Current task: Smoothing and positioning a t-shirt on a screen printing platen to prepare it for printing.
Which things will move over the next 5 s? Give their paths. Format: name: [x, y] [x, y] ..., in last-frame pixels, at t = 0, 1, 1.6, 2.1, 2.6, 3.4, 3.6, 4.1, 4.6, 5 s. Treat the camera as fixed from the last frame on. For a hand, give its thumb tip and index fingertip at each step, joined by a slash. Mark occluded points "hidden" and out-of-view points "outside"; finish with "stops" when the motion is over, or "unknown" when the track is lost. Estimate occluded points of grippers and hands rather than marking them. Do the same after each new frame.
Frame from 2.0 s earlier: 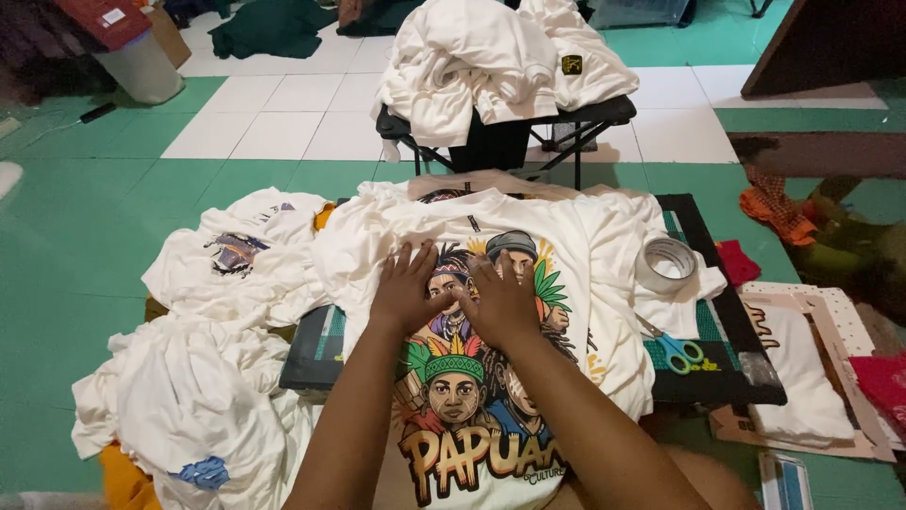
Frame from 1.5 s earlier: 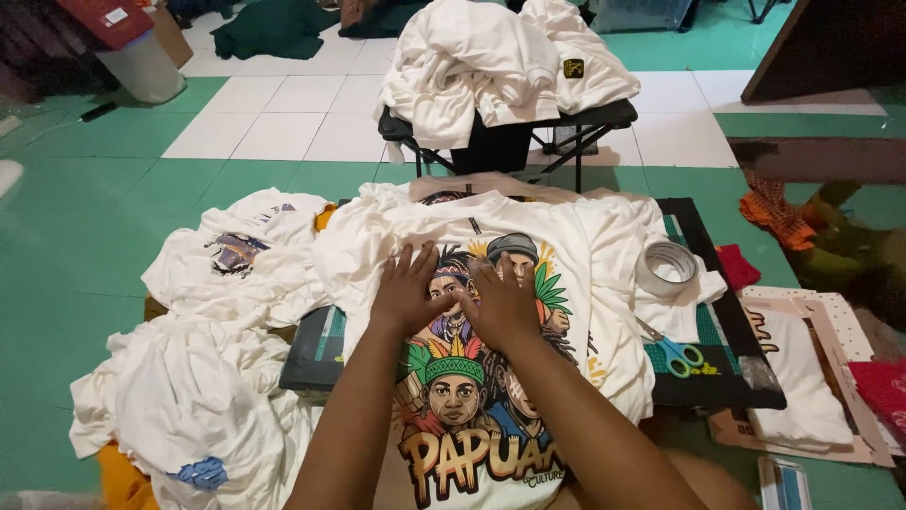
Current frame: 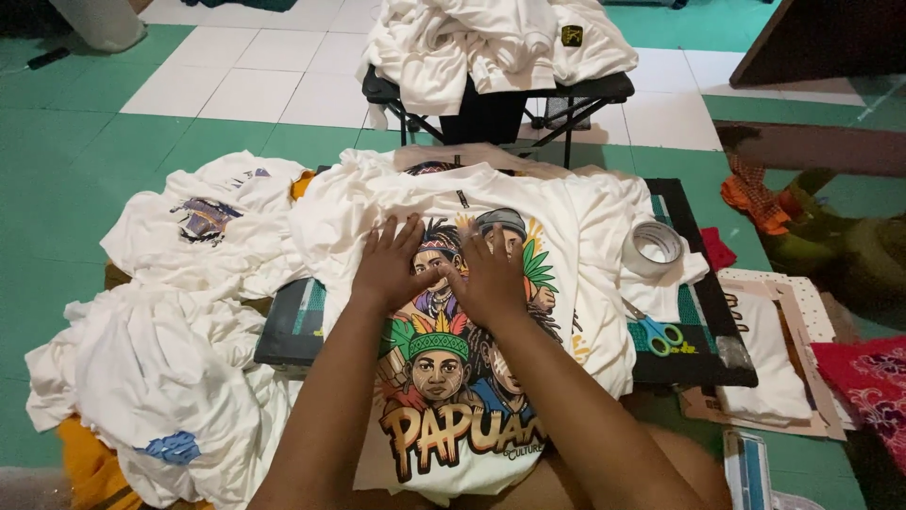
right hand: [443, 264]/[461, 232] [445, 280]/[461, 242] [450, 282]/[463, 242] [448, 280]/[461, 242] [449, 276]/[464, 240] stops

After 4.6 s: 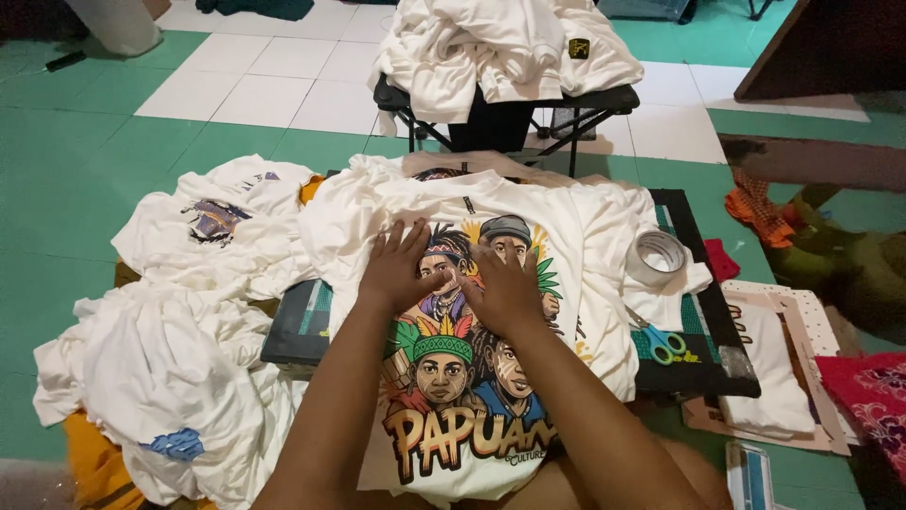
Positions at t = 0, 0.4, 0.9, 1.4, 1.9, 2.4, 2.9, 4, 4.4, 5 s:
right hand: [459, 277]/[472, 248] [458, 276]/[472, 250] [458, 276]/[474, 247] [459, 273]/[477, 242] [459, 275]/[476, 248] [461, 276]/[477, 246] [462, 274]/[480, 234] [465, 288]/[479, 247] stops

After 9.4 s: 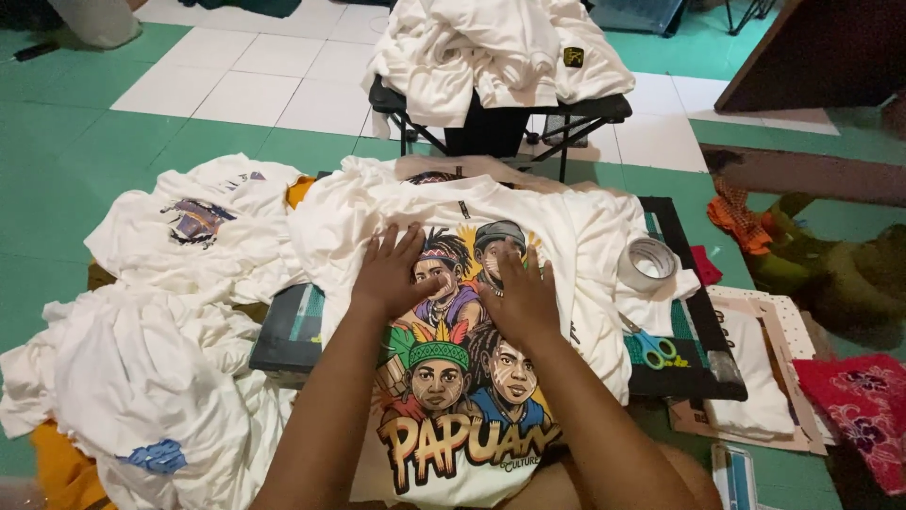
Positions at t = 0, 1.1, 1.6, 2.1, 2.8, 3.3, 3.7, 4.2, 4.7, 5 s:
left hand: [444, 285]/[422, 234] [444, 283]/[422, 233] [444, 284]/[422, 233] [444, 284]/[422, 233] [444, 285]/[421, 233] [395, 266]/[395, 241] [385, 274]/[393, 243] stops
right hand: [479, 284]/[497, 250] [485, 282]/[509, 244] [485, 281]/[509, 253] [487, 279]/[515, 247] [488, 277]/[522, 249] [489, 279]/[526, 245] [395, 302]/[397, 251] [392, 310]/[395, 275] [392, 305]/[401, 274] [394, 301]/[402, 262]

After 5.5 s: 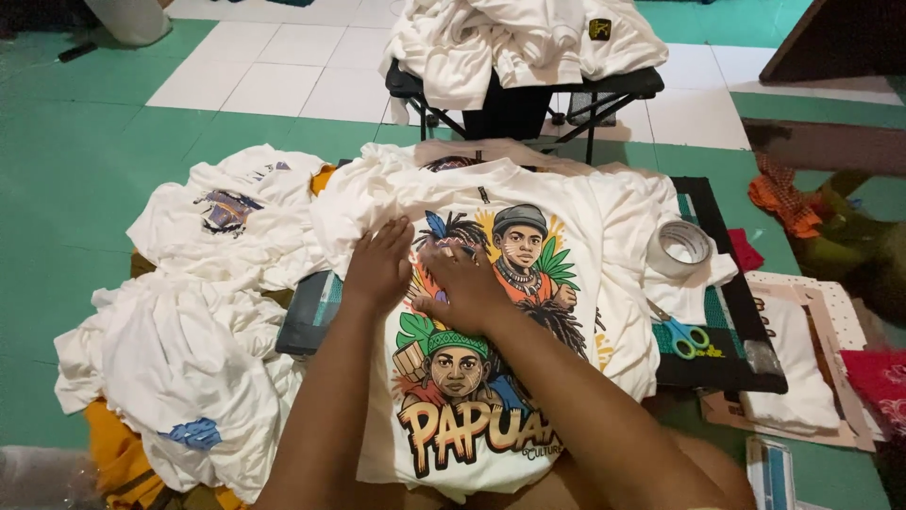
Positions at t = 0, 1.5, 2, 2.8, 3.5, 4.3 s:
left hand: [403, 260]/[412, 229] [403, 259]/[410, 228] [403, 259]/[411, 229] [403, 259]/[411, 228] [421, 265]/[411, 227] [420, 267]/[411, 229]

